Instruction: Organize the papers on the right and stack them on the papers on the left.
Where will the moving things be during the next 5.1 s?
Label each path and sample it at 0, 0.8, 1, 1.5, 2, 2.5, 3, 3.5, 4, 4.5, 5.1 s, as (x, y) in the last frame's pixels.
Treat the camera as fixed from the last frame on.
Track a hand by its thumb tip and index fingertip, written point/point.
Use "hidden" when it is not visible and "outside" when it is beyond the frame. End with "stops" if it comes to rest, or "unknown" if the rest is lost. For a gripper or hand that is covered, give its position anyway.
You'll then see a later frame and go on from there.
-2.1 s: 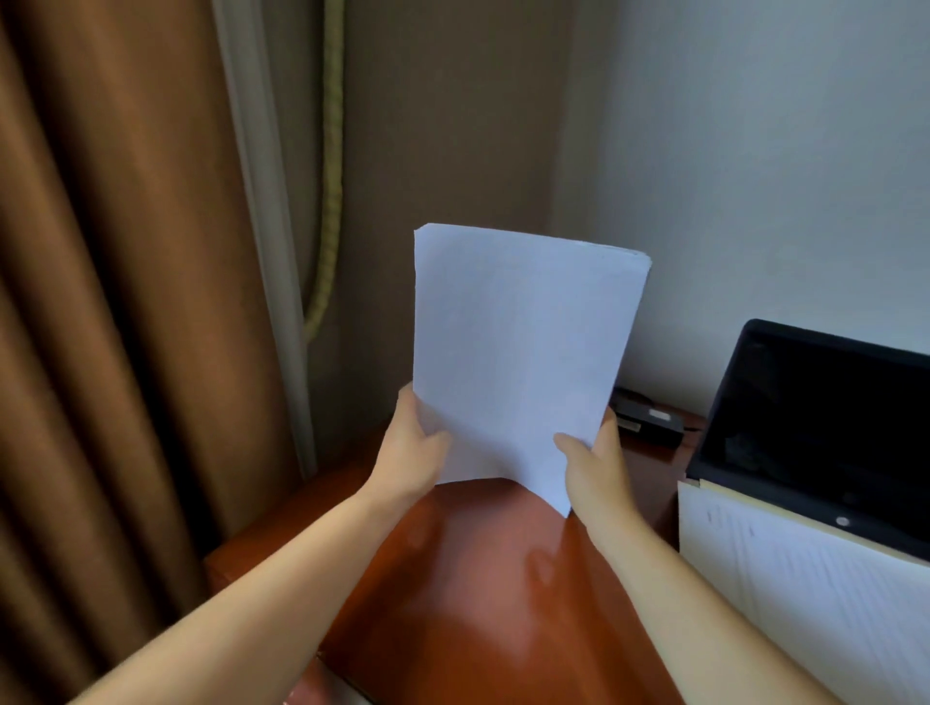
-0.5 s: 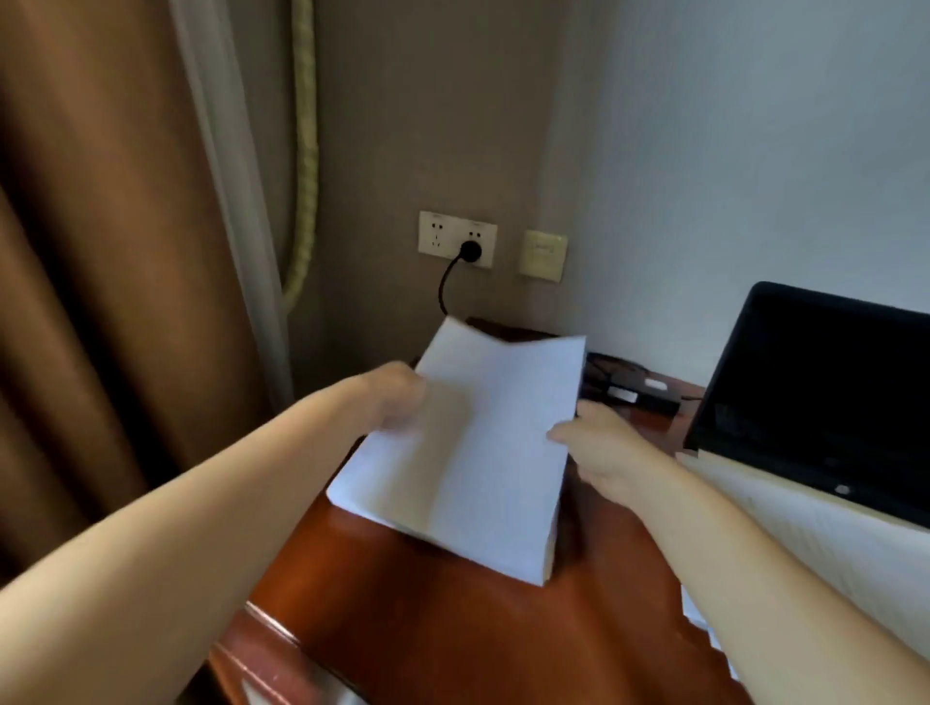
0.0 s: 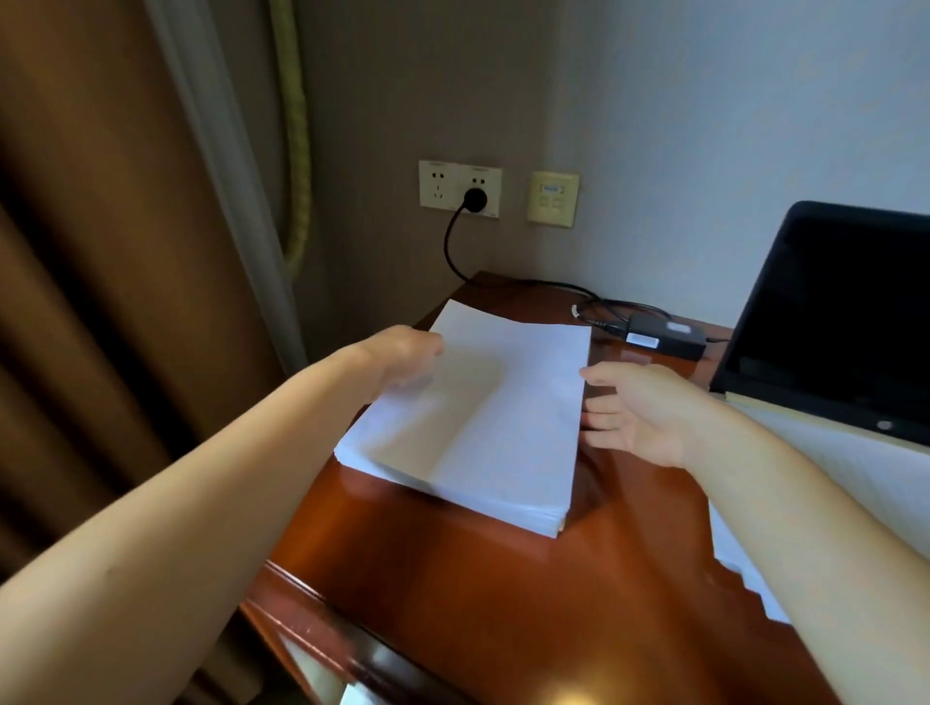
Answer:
thick stack of blank white paper: (477, 414) (462, 378) stops
bunch of printed paper sheets: (843, 494) (843, 494) (843, 494) (843, 494) outside outside (908, 526) (921, 529) (924, 534) (898, 514) (886, 446)
left hand: (431, 350)/(429, 357) (424, 327)/(411, 329) (499, 314)/(499, 293) (714, 438)/(691, 477) (747, 459)/(699, 487) (780, 461)/(704, 461) (687, 427)/(656, 446) (714, 404)/(712, 436) (728, 452)/(680, 486) (684, 407)/(666, 428) (698, 403)/(724, 408)
right hand: (576, 378)/(568, 375) (542, 370)/(544, 362) (599, 375)/(586, 368) (801, 500)/(787, 471) (776, 556)/(762, 459) (895, 474)/(841, 445) (849, 509)/(800, 477) (788, 539)/(776, 450) (860, 506)/(819, 455) (807, 564)/(781, 476) (922, 494)/(891, 506)

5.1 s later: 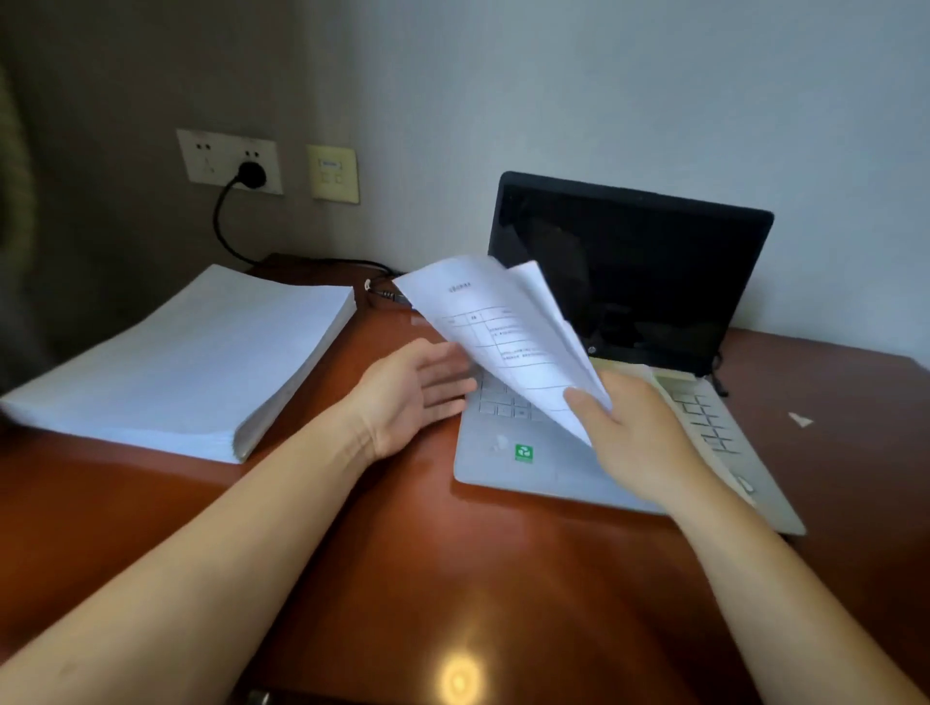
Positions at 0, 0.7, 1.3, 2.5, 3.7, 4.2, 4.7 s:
thick stack of blank white paper: (196, 363) (196, 363) (196, 363) (196, 363) (232, 396) (271, 345) (304, 251)
bunch of printed paper sheets: (545, 356) (578, 193) (546, 256) (244, 320) (176, 362) (225, 320) (253, 229)
left hand: (441, 349)/(464, 351) (501, 214)/(504, 207) (470, 245)/(460, 239) (171, 288)/(201, 280) (141, 335)/(135, 335) (165, 302)/(159, 272) (160, 212)/(176, 217)
right hand: (574, 389)/(558, 402) (669, 154)/(663, 126) (610, 249)/(624, 208) (367, 317)/(348, 288) (293, 331)/(320, 338) (286, 309)/(307, 314) (342, 234)/(351, 206)

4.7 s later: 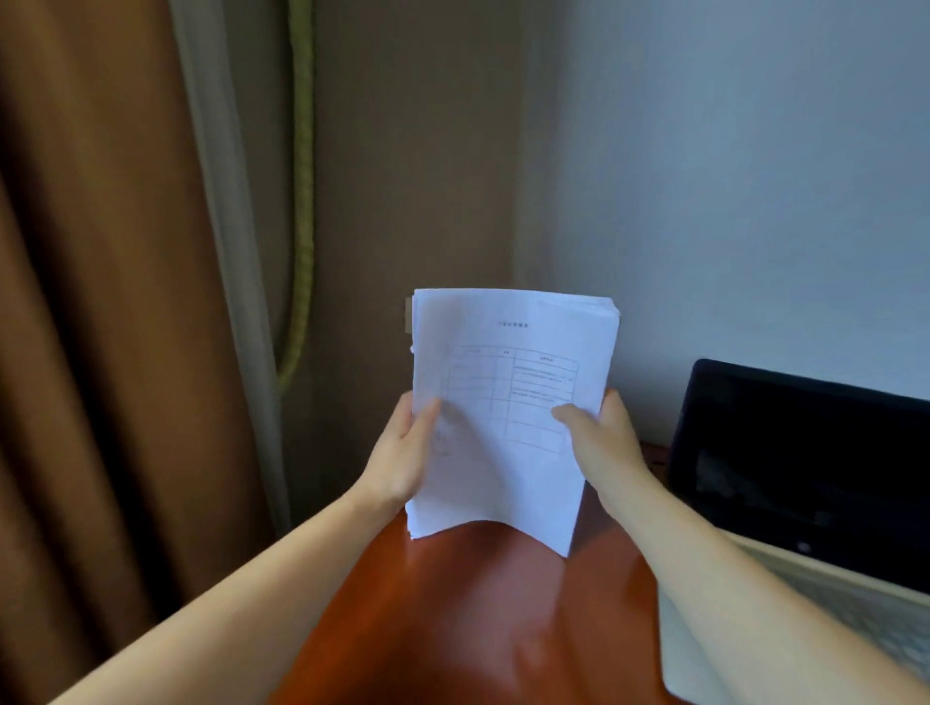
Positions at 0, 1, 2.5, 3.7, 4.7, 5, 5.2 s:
thick stack of blank white paper: (506, 410) (506, 411) (502, 415) (462, 542) (428, 509) (425, 484) (425, 484)
bunch of printed paper sheets: (506, 414) (506, 413) (505, 431) (465, 529) (431, 496) (423, 471) (423, 471)
left hand: (436, 392)/(437, 390) (434, 455)/(429, 431) (411, 415)/(430, 404) (406, 484)/(403, 487) (393, 450)/(385, 460) (501, 471)/(481, 444) (609, 517)/(605, 513)
right hand: (559, 412)/(566, 388) (544, 506)/(554, 469) (574, 433)/(573, 404) (549, 512)/(553, 510) (502, 499)/(516, 491) (588, 538)/(590, 533) (743, 611)/(758, 648)

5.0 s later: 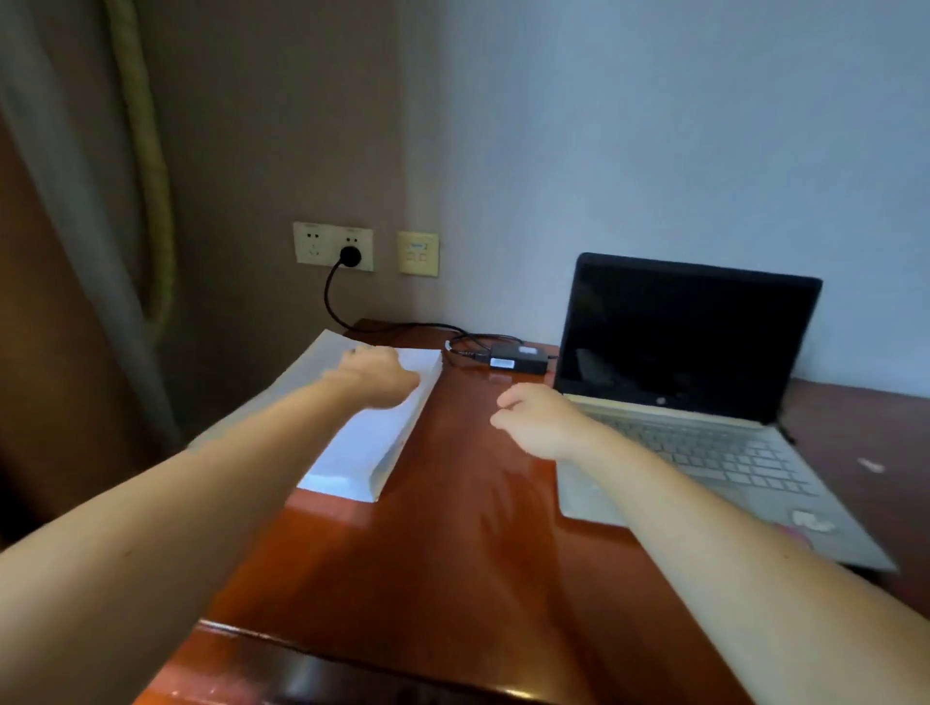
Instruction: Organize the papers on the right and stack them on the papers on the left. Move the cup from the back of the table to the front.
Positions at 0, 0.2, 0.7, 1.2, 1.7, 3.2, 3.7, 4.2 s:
white cup: hidden hidden hidden (674, 292) (674, 292) (704, 258) (918, 311) outside
left hand: (413, 373)/(391, 355) (512, 394)/(510, 396) (698, 403)/(684, 419) (718, 214)/(687, 237) (649, 268)/(630, 278) (698, 266)/(696, 261) (920, 320)/(907, 309) outside
right hand: (495, 414)/(497, 413) (617, 444)/(628, 467) (775, 398)/(809, 407) (813, 235)/(830, 249) (704, 289)/(702, 292) (714, 261)/(716, 249) outside outside

